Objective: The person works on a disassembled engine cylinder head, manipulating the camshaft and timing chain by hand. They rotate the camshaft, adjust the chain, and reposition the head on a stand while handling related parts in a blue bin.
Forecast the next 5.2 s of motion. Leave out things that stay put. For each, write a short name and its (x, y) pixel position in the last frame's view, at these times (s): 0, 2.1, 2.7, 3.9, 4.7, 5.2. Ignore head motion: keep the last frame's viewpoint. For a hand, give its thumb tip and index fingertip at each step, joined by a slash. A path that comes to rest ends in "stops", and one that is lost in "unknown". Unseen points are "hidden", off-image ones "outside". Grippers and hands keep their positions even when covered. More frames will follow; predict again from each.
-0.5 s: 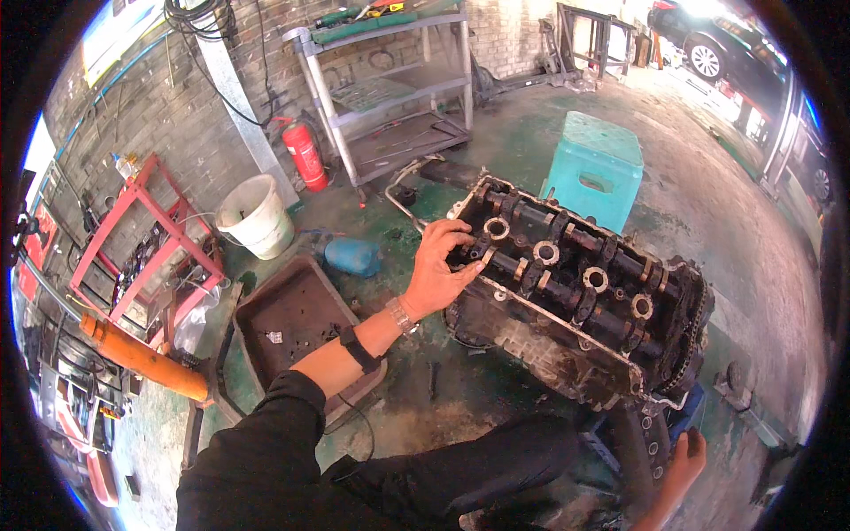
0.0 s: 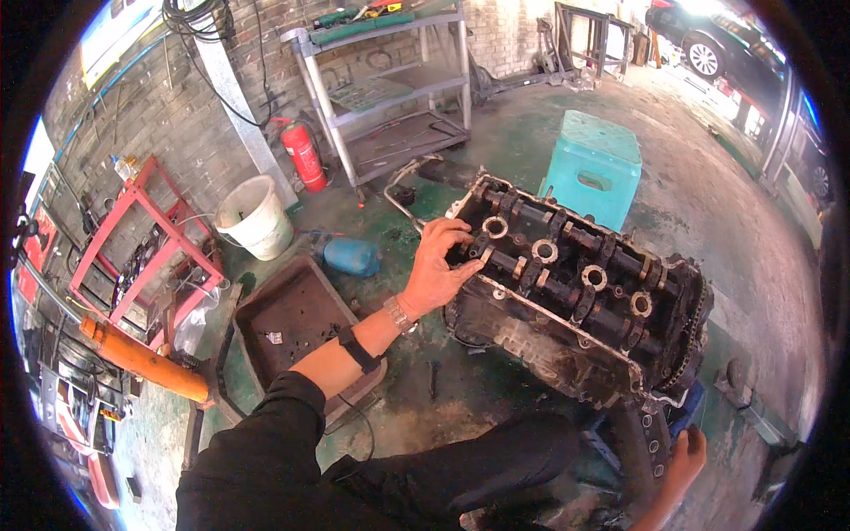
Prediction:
left hand: (477, 267)/(471, 241) (468, 265)/(465, 245) (464, 264)/(462, 241) (469, 274)/(477, 250) (433, 259)/(428, 240) (414, 268)/(413, 257)

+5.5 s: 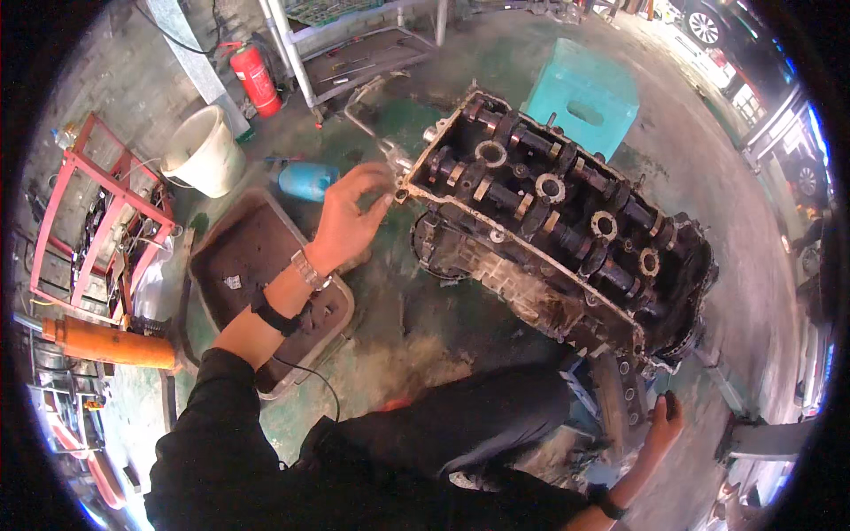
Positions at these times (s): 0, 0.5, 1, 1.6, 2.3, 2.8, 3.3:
left hand: (386, 198)/(388, 186) (392, 200)/(394, 186) (390, 199)/(390, 178) (404, 190)/(401, 173) (409, 184)/(403, 169) (406, 181)/(403, 170) (400, 175)/(397, 170)

